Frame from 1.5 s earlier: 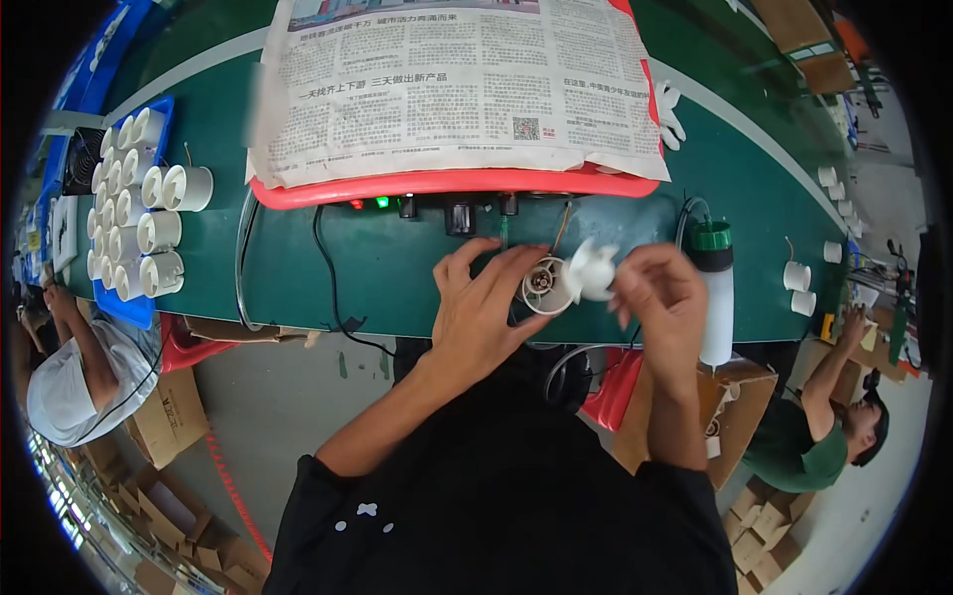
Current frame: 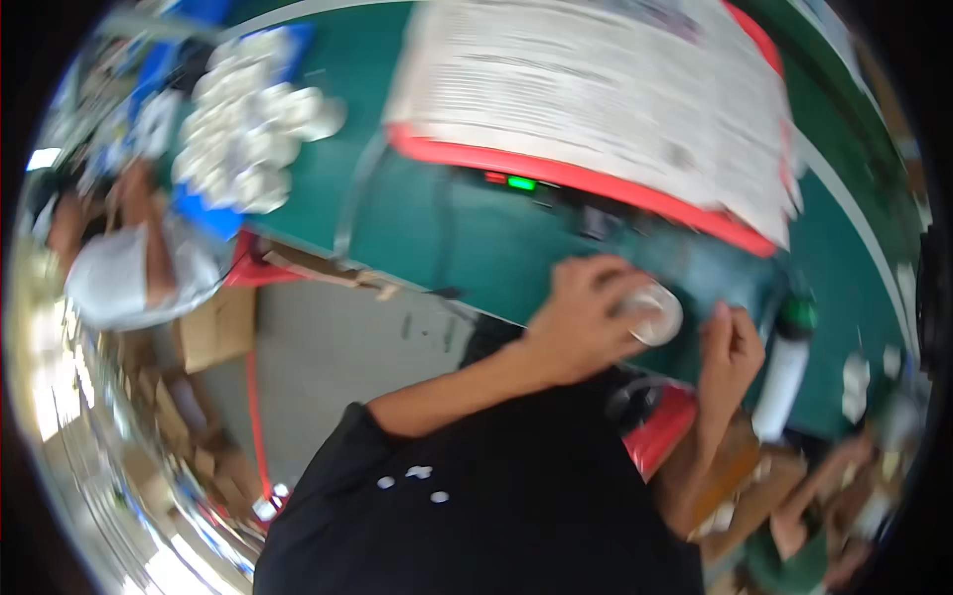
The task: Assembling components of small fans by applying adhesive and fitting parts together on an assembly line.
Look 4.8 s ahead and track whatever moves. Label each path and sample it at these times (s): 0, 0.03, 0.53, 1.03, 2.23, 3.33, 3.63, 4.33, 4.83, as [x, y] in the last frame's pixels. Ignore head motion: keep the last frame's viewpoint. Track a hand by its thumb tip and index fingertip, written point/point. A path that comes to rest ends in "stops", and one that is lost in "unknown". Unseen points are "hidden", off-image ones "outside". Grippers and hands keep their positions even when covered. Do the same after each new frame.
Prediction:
white cylindrical fan housing: [652, 314] [653, 315] [235, 239] [219, 166] hidden hidden hidden hidden hidden
white plastic fan blade: [652, 312] [653, 313] [231, 239] [217, 164] hidden hidden hidden hidden hidden
white fan housing with wires: [856, 372] [856, 372] [856, 372] [856, 372] [856, 372] [732, 376] [689, 280] [669, 320] [665, 323]
white fan housing with wires: [853, 402] [853, 402] hidden hidden [852, 409] [788, 353] [720, 334] stops
white glue dispenser with green cap: [785, 364] [785, 364] [785, 364] [785, 364] [785, 364] [785, 364] [785, 364] [784, 354] [832, 398]
left hand: [626, 347]/[646, 307] [634, 347]/[651, 314] [261, 230]/[215, 229] [216, 175]/[194, 175] [576, 291]/[568, 311] [629, 398]/[644, 373] [638, 370]/[657, 312] [639, 351]/[665, 310] [643, 348]/[669, 287]
right hand: [714, 312]/[709, 337] [712, 300]/[710, 315] [700, 279]/[700, 282] [699, 277]/[697, 280] [851, 403]/[858, 406] [772, 386]/[777, 380] [688, 348]/[698, 342] [767, 351]/[811, 334] [873, 453]/[902, 358]

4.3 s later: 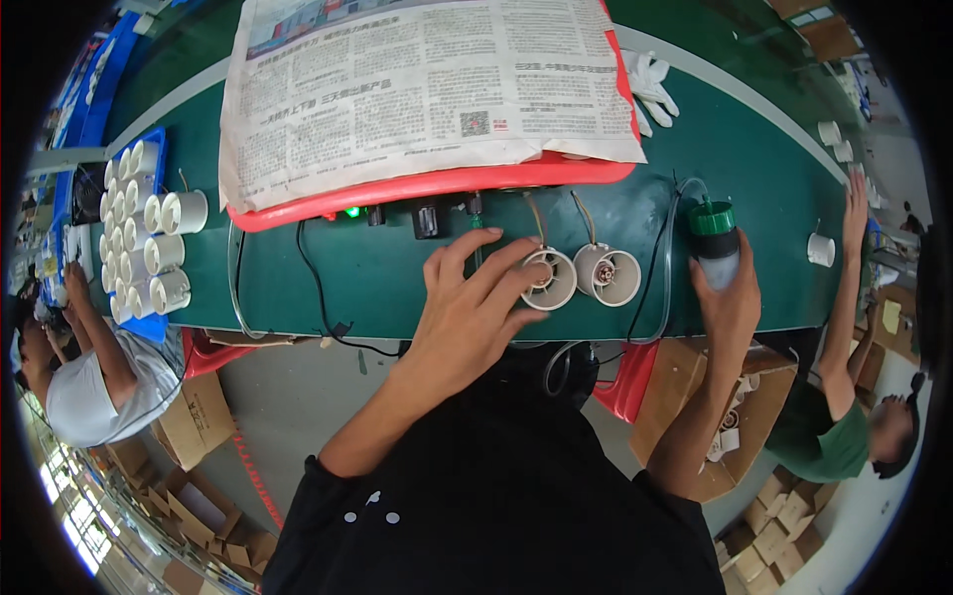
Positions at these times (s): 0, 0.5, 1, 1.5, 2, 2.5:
white fan housing with wires: [546, 278] [549, 281] [561, 276] stops
white glue dispenser with green cap: [718, 260] [780, 296] [693, 274] [695, 273] [690, 278] [752, 302]
left hand: [533, 318]/[540, 269] [542, 312]/[537, 244] [554, 309]/[547, 241] [555, 308]/[548, 242] [555, 308]/[547, 241] [546, 310]/[589, 285]
right hand: [697, 264]/[741, 230] [853, 347]/[856, 223] [825, 371]/[796, 183] [829, 359]/[787, 178] [826, 385]/[793, 194] [847, 400]/[849, 272]

